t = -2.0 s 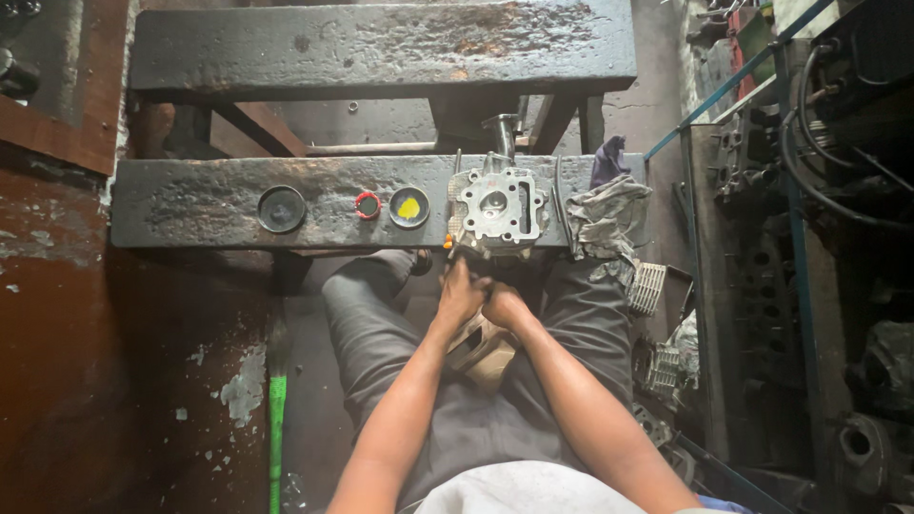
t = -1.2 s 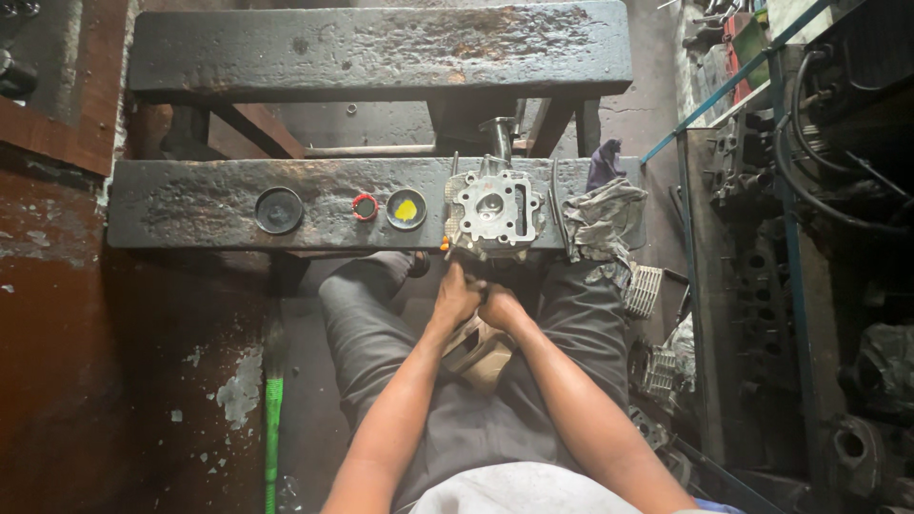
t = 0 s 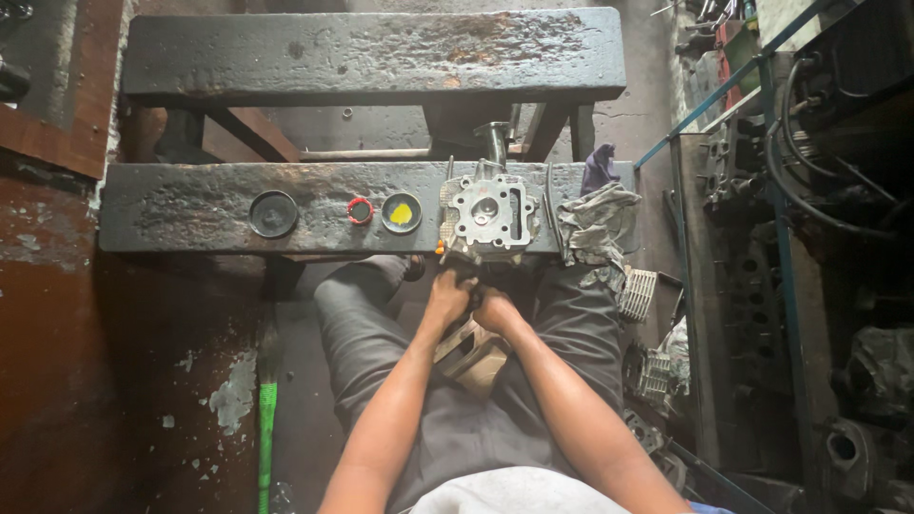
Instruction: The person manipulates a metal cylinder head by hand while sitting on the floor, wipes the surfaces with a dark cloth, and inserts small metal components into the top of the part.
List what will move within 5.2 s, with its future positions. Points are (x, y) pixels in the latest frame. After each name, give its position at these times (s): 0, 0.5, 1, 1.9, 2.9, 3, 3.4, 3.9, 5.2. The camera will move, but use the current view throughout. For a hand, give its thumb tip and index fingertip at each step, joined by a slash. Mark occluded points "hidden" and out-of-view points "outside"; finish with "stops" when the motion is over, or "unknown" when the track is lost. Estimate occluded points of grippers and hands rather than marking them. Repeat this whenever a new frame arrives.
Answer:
left hand: (477, 280)/(464, 278) (479, 281)/(467, 279) (478, 281)/(465, 279) (478, 285)/(469, 281) (448, 273)/(435, 261) (448, 273)/(435, 260) (450, 270)/(426, 254) (452, 281)/(441, 271) (483, 280)/(466, 282)
right hand: (478, 306)/(476, 294) (478, 307)/(478, 295) (479, 307)/(478, 295) (479, 307)/(476, 293) (474, 285)/(477, 284) (477, 282)/(480, 279) (481, 285)/(485, 280) (475, 286)/(486, 287) (474, 297)/(480, 282)

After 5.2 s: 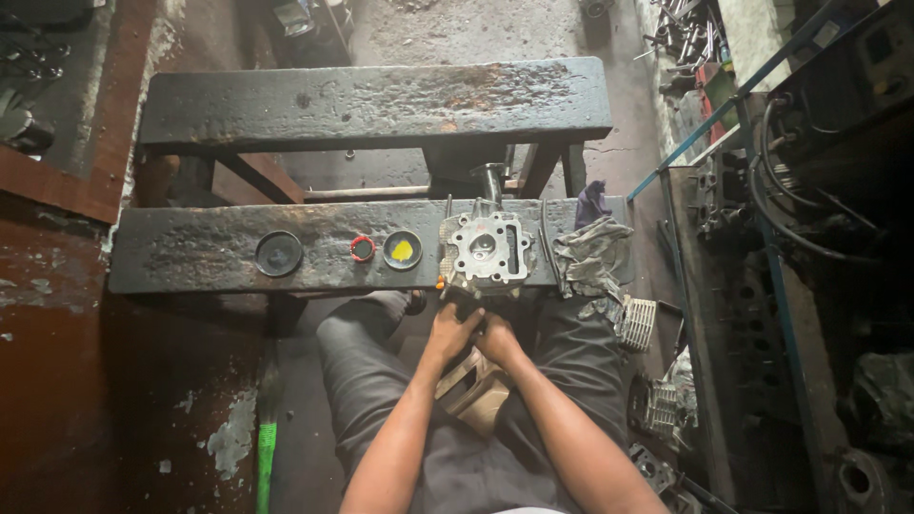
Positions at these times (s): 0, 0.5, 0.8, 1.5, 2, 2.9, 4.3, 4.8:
left hand: (480, 314)/(462, 317) (482, 312)/(462, 318) (482, 310)/(469, 318) (473, 316)/(458, 316) (475, 313)/(460, 312) (477, 316)/(463, 316) (474, 320)/(461, 319) (451, 310)/(446, 302)

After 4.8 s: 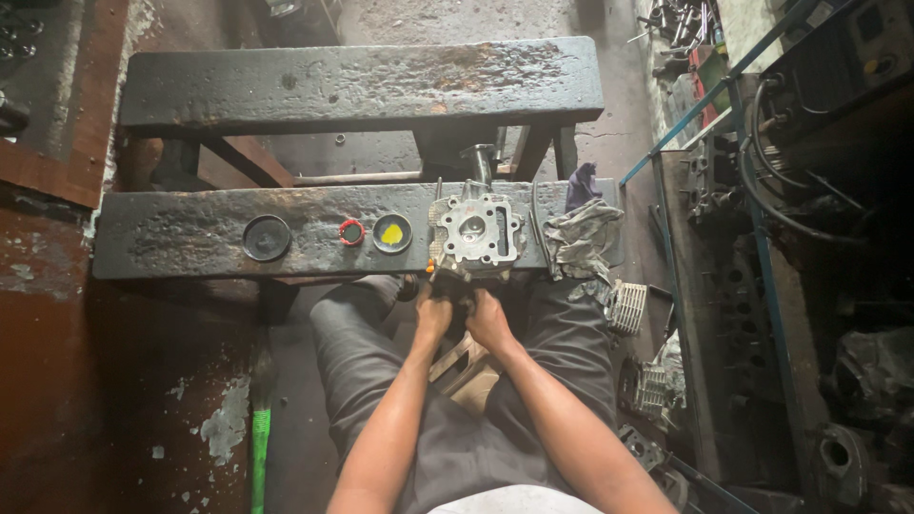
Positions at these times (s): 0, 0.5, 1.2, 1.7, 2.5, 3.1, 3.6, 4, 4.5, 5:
left hand: (444, 295)/(439, 287) (447, 294)/(445, 283) (447, 296)/(442, 287) (465, 295)/(453, 293) (470, 291)/(461, 287) (468, 292)/(454, 292) (470, 298)/(454, 295) (466, 293)/(451, 294) (462, 296)/(455, 287) (459, 293)/(451, 286)

